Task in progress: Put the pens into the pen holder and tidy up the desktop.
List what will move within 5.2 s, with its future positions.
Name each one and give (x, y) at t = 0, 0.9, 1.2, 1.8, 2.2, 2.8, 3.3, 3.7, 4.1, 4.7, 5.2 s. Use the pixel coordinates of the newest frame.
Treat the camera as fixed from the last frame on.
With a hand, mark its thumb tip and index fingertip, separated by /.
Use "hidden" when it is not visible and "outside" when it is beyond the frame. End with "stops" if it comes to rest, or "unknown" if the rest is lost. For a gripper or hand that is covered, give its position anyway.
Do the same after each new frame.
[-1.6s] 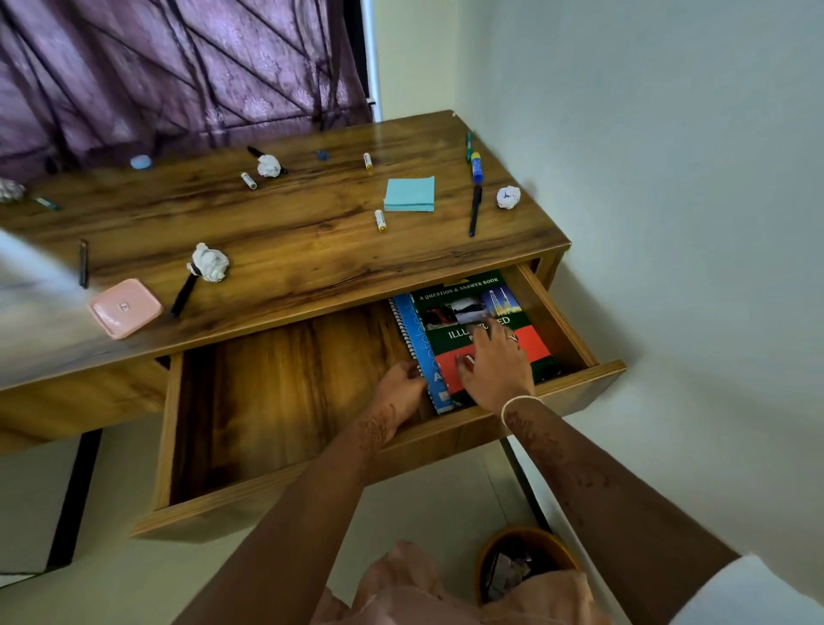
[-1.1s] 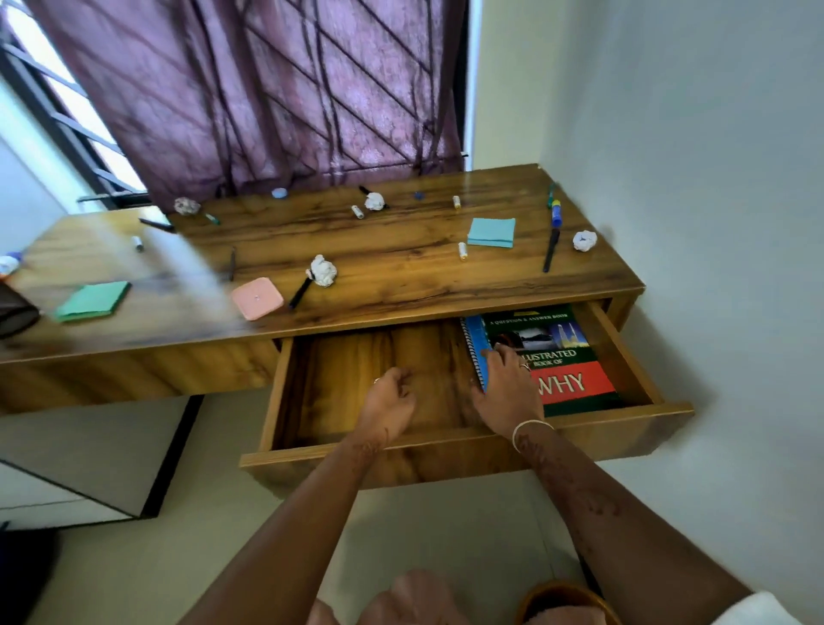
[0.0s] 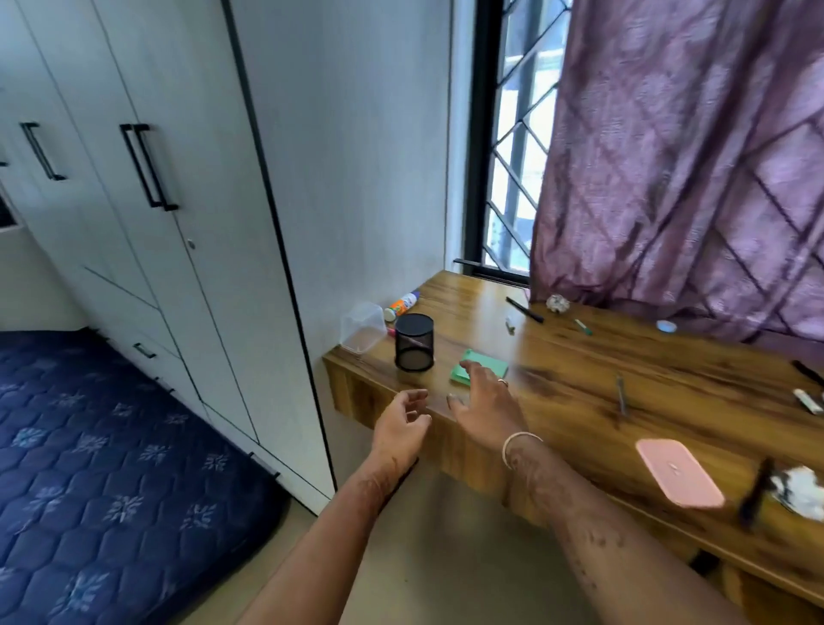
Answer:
black mesh pen holder: (413, 341) (416, 340) (412, 334) (385, 325) (395, 365) (434, 350) (469, 336) (483, 326) (488, 319) (502, 330) (524, 340)
pink pen: (390, 331) (390, 331) (390, 331) (415, 341) (406, 319) (433, 295) (466, 302) (487, 300) (493, 293) (504, 303) (531, 313)
black pen with blue tip: (524, 309) (524, 309) (524, 309) (524, 309) (524, 309) (524, 309) (524, 309) (523, 308) (529, 318) (521, 291) (539, 320)
left hand: (428, 414)/(428, 391) (407, 341)/(384, 332) (423, 324)/(401, 317) (396, 316)/(382, 302) (397, 356)/(390, 332) (432, 347)/(427, 319) (469, 330)/(466, 313) (487, 319)/(479, 302) (495, 309)/(487, 297) (497, 327)/(497, 306) (522, 339)/(522, 314)
right hand: (449, 395)/(461, 364) (414, 313)/(438, 301) (437, 316)/(416, 319) (419, 333)/(416, 329) (416, 322)/(412, 317) (429, 292)/(430, 293) (468, 289)/(469, 286) (524, 305)/(529, 302) (535, 315)/(542, 314) (531, 258)/(532, 263) (579, 311)/(576, 318)

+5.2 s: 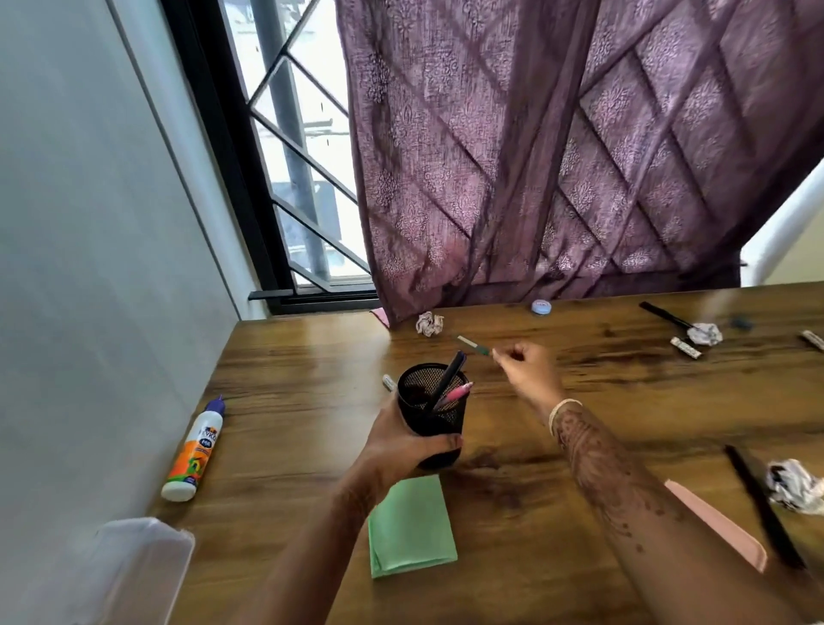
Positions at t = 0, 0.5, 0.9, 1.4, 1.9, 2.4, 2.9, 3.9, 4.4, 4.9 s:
black mesh pen holder: (433, 412) (454, 390) (461, 390) (512, 382) (597, 413) (604, 391) (587, 386) (515, 383) (492, 394) (525, 389)
pink pen: (453, 396) (475, 367) (483, 367) (542, 359) (640, 398) (644, 378) (627, 367) (549, 364) (521, 375) (556, 370)
black pen with blue tip: (445, 380) (460, 361) (466, 360) (525, 356) (573, 359) (625, 362) (602, 356) (535, 364) (504, 367) (538, 361)
small green and white lead case: (474, 345) (474, 344) (478, 343) (547, 317) (618, 387) (607, 386) hidden hidden hidden hidden
black marker: (762, 505) (762, 505) (762, 505) (762, 505) (762, 505) (762, 505) (722, 456) (537, 361) (498, 371) (532, 366)
thin grey pen: (579, 439) (579, 439) (579, 439) (579, 439) (579, 439) (579, 439) (579, 439) (579, 439) (569, 415) (623, 327)
left hand: (459, 445)/(435, 396) (487, 412)/(450, 375) (495, 413)/(453, 380) (548, 407)/(506, 367) (632, 449)/(594, 391) (637, 428)/(605, 376) (630, 417)/(586, 372) (542, 413)/(513, 366) (518, 422)/(489, 377) (553, 418)/(525, 373)
right hand: (491, 347)/(489, 358) (481, 348)/(484, 341) (493, 347)/(492, 343) (565, 301)/(558, 294) (632, 367)/(636, 367) (789, 445)/(785, 444) (747, 461)/(738, 453) (557, 328)/(558, 310) (579, 424)/(573, 412) (626, 324)/(666, 287)

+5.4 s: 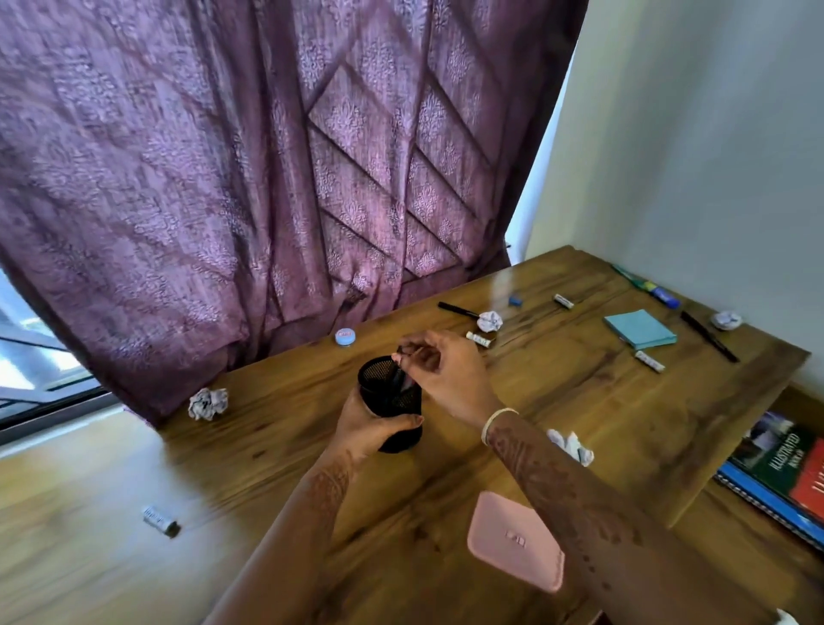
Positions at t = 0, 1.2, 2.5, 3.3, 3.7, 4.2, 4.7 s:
black mesh pen holder: (391, 403) (408, 342) (671, 465) (812, 463) (662, 403) (585, 362) (569, 342)
pink pen: hidden (422, 322) (708, 430) outside (669, 371) (584, 333) (564, 318)
black pen with blue tip: hidden (412, 312) (690, 411) (807, 410) (655, 362) (572, 331) (553, 320)
black marker: hidden (407, 315) (677, 407) (796, 413) (641, 365) (560, 334) (544, 323)
thin grey pen: (402, 371) hidden hidden hidden (641, 380) (565, 349) hidden
black pen: (460, 311) (449, 278) (706, 426) (800, 411) (646, 363) (565, 333) (546, 323)
left hand: (421, 425)/(398, 383) (430, 357)/(409, 328) (742, 511)/(664, 431) outside/(769, 426) (719, 423)/(628, 385) (627, 366)/(564, 352) (604, 342)/(550, 333)
right hand: (396, 356)/(397, 346) (461, 287)/(457, 273) (735, 379)/(710, 352) outside/(808, 439) (682, 380)/(667, 383) (583, 325)/(579, 335) (530, 311)/(510, 295)

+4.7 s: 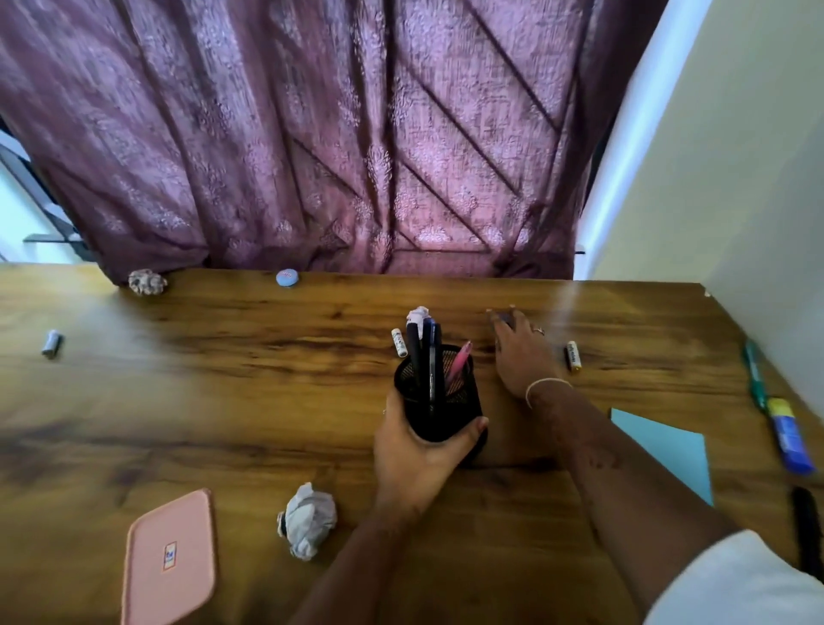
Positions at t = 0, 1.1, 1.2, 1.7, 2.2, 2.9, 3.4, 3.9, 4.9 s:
black mesh pen holder: (439, 399) (495, 470) (519, 492) (592, 565) (607, 534) (613, 527) (620, 490) (606, 397) (572, 430)
pink pen: (458, 363) (519, 445) (566, 460) (654, 531) (660, 498) (674, 495) (673, 455) (646, 359) (613, 387)
black pen with blue tip: (435, 357) (507, 415) (532, 433) (617, 495) (628, 469) (637, 461) (638, 426) (616, 344) (580, 370)
black marker: (415, 354) (480, 400) (503, 416) (583, 475) (594, 451) (604, 442) (606, 410) (589, 336) (549, 364)
black pen: (426, 357) (497, 407) (524, 425) (606, 490) (616, 461) (625, 452) (626, 419) (608, 339) (569, 368)
small blue sharpener: (503, 316) (521, 445) hidden hidden hidden hidden hidden hidden hidden
black capped pen: (809, 528) (809, 528) (809, 528) (802, 540) (771, 507) (746, 425) (636, 433) (585, 373) (555, 388)
teal pen: (754, 374) (754, 374) (754, 374) (754, 374) (754, 374) (754, 374) (754, 374) (763, 355) (780, 285)
left hand: (486, 429)/(434, 375) (553, 517)/(478, 430) (579, 550)/(495, 442) outside/(569, 496) (671, 601)/(574, 465) (680, 596)/(576, 464) (683, 547)/(584, 439) (656, 435)/(578, 363) (627, 472)/(543, 393)
right hand: (504, 343)/(495, 311) (520, 447)/(535, 445) (583, 465)/(585, 461) outside outside/(822, 570) (727, 497)/outside (757, 427)/(734, 436) (759, 395)/(755, 374) outside/(807, 287)

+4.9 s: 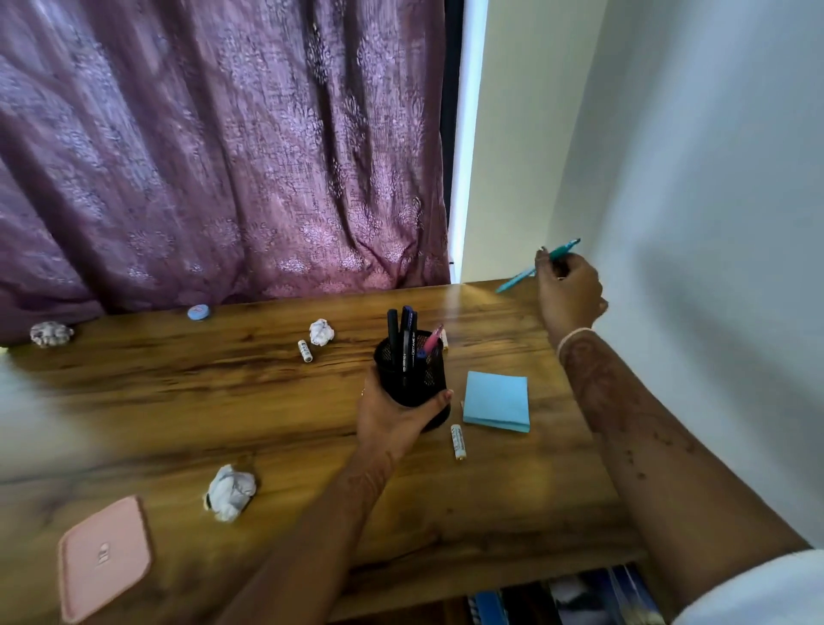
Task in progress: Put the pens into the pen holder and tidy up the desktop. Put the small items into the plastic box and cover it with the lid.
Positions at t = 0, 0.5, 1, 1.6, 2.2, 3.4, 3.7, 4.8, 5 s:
black mesh pen holder: (412, 376) (389, 481) (445, 598) (678, 540) (685, 471) (715, 474) (715, 476) hidden hidden
pink pen: (431, 341) (422, 432) (491, 546) (724, 516) (717, 454) (752, 453) (751, 454) hidden hidden
black pen with blue tip: (412, 335) (396, 416) (452, 505) (697, 478) (685, 431) (724, 424) (721, 424) hidden hidden
black marker: (393, 335) (371, 412) (425, 500) (664, 470) (663, 427) (703, 421) (704, 422) hidden hidden
black pen: (406, 335) (388, 414) (442, 504) (685, 474) (678, 425) (718, 422) (717, 423) hidden hidden
teal pen: (538, 265) (422, 412) (454, 522) (683, 494) (649, 441) (686, 433) (686, 434) hidden hidden
left hand: (451, 399)/(400, 360) (441, 512)/(374, 438) outside/(432, 520) (722, 597)/(668, 508) (698, 524)/(638, 465) (674, 550)/(649, 471) (612, 536)/(614, 492) outside outside
right hand: (545, 247)/(544, 264) (406, 394)/(440, 371) (521, 504)/(507, 491) (708, 541)/(683, 518) (724, 500)/(713, 474) (715, 548)/(722, 508) (669, 557)/(689, 525) outside outside

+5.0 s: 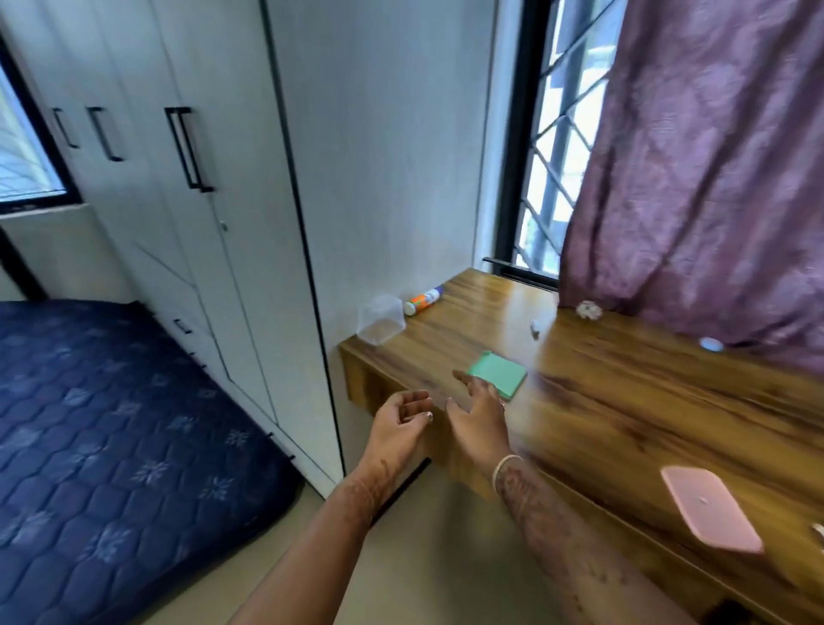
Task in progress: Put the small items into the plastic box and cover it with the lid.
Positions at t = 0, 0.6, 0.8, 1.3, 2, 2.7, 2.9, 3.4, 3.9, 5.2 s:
clear plastic box: (380, 318) (380, 318) (376, 318) (406, 305) (458, 319) (482, 316) (484, 322) (508, 320) (552, 332) (733, 396)
white battery: (534, 330) (534, 330) (534, 330) (534, 330) (534, 330) (526, 326) (524, 325) (535, 289) (564, 326) (741, 406)
left hand: (430, 413)/(430, 395) (374, 342)/(373, 332) (367, 340)/(367, 330) (370, 326)/(371, 315) (443, 326)/(447, 309) (484, 325)/(476, 308) (483, 330)/(476, 310) (502, 330)/(496, 309) (542, 345)/(546, 318) (737, 405)/(728, 374)
right hand: (446, 398)/(453, 372) (374, 319)/(394, 301) (358, 314)/(384, 288) (403, 279)/(423, 292) (472, 329)/(450, 328) (523, 321)/(524, 313) (532, 318)/(526, 320) (530, 283)/(535, 282) (562, 315)/(564, 312) outside

